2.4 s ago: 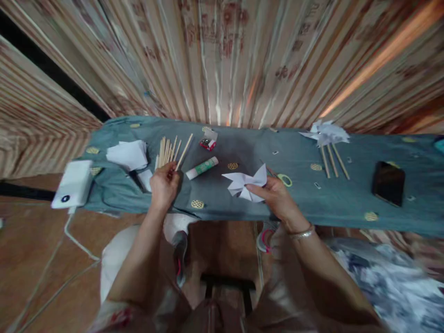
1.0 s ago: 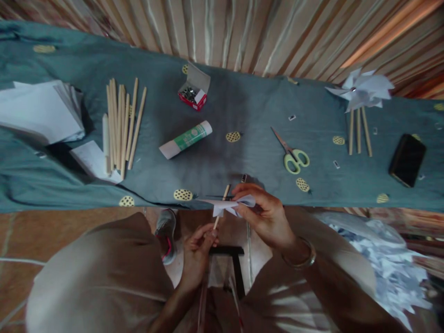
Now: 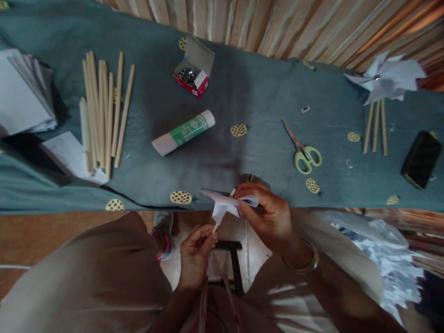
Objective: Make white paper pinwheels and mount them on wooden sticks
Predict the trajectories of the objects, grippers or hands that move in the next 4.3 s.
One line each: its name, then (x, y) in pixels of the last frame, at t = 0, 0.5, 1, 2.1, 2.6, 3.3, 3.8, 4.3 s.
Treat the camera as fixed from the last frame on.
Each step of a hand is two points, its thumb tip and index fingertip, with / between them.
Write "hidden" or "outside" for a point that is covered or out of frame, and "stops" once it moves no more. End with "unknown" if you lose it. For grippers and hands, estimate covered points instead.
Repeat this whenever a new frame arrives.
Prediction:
white paper pinwheel: (228, 203) (229, 200) (228, 192) stops
wooden stick: (221, 217) (220, 221) (218, 227) (224, 244) (226, 245) (231, 248) (216, 247) (215, 249)
left hand: (219, 232)/(216, 230) (220, 233)/(217, 231) (223, 241)/(217, 234) (234, 259)/(224, 241) (235, 259)/(226, 241) (242, 261)/(232, 244) (225, 261)/(216, 241) (219, 258)/(214, 241)
right hand: (237, 201)/(234, 202) (236, 199)/(234, 197) (234, 194)/(234, 194) (231, 191)/(236, 184) (233, 191)/(236, 184) (232, 193)/(237, 189) (234, 193)/(240, 194) (229, 195)/(232, 186)

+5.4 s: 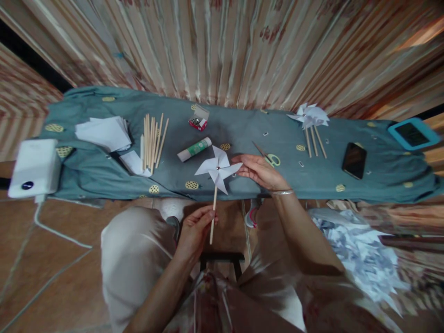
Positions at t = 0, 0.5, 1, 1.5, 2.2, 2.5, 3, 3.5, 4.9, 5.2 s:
white paper pinwheel: (219, 168) (225, 151) (228, 145) (230, 143) (237, 148) (233, 147) (230, 145) (230, 145) (235, 147) (233, 146)
wooden stick: (214, 207) (220, 187) (224, 180) (226, 178) (231, 182) (228, 181) stops
left hand: (217, 212)/(214, 208) (224, 191)/(220, 190) (228, 185)/(223, 184) (231, 183)/(226, 181) (234, 187)/(229, 186) (232, 186)/(227, 184) stops
right hand: (237, 158)/(232, 162) (253, 151)/(249, 141) (254, 147)/(251, 147) (249, 152)/(245, 154) (259, 139)/(253, 139) (257, 141)/(252, 143) (255, 145)/(251, 149) (249, 149)/(243, 157) (261, 137)/(256, 146) (259, 138)/(254, 149)

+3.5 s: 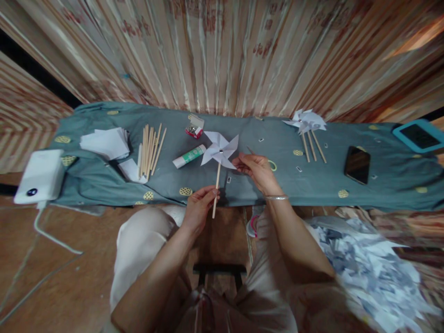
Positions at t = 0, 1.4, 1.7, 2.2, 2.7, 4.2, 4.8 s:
right hand: (239, 154)/(236, 162) (252, 143)/(248, 152) (249, 144)/(246, 154) (241, 151)/(240, 159) (234, 156)/(234, 166) (238, 158)/(240, 153) (237, 160)/(241, 163)

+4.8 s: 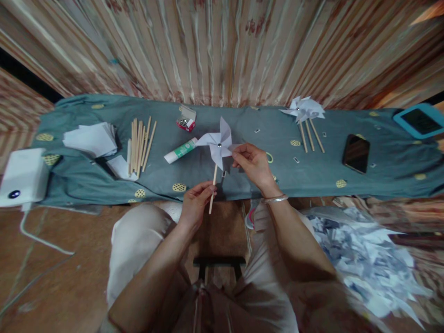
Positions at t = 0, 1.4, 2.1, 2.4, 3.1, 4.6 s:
right hand: (229, 153)/(235, 156) (231, 152)/(235, 154) (245, 143)/(245, 146) (236, 147)/(238, 154) (225, 158)/(229, 163) (238, 146)/(239, 155)

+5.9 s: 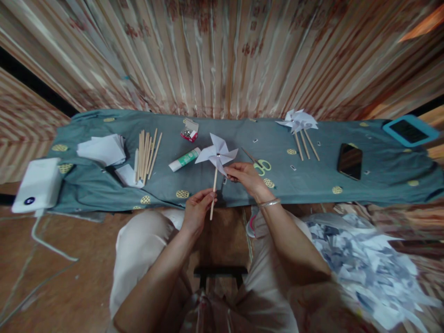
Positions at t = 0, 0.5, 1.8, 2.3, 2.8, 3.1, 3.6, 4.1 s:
white paper pinwheel: (218, 154) (219, 155) (279, 111) (290, 116) (287, 119) stops
wooden stick: (214, 188) (215, 189) (278, 150) (293, 146) (291, 145) (290, 145) stops
left hand: (218, 193)/(214, 191) (219, 194)/(215, 192) (229, 194)/(226, 191) (233, 193)/(230, 191) (236, 191)/(232, 190) (239, 195)/(236, 194) (221, 199)/(222, 201) (155, 195)/(160, 199)
right hand: (222, 169)/(225, 174) (216, 176)/(220, 181) (274, 143)/(273, 149) (289, 134)/(293, 136) unknown

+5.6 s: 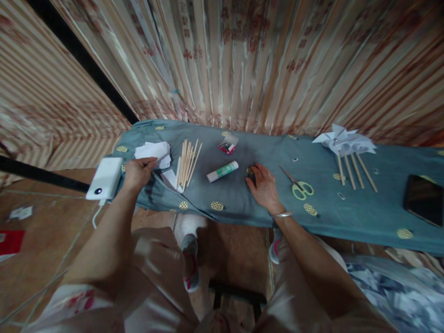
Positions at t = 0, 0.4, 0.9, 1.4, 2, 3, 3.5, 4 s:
white paper sheet: (153, 153) (153, 153) (153, 153) (153, 153) (154, 152) (179, 148) (247, 184) (264, 177)
left hand: (155, 163)/(156, 160) (156, 161)/(155, 161) (233, 223)/(243, 232) (224, 205)/(222, 213) (164, 166)/(165, 163) (178, 152)/(177, 152) (235, 173)/(232, 176) (249, 182)/(249, 181)
right hand: (248, 178)/(250, 168) (248, 178)/(250, 168) (248, 178)/(250, 168) (248, 178)/(250, 168) (248, 178)/(250, 168) (248, 177)/(250, 167) (273, 163)/(256, 170) (272, 177)/(272, 174)

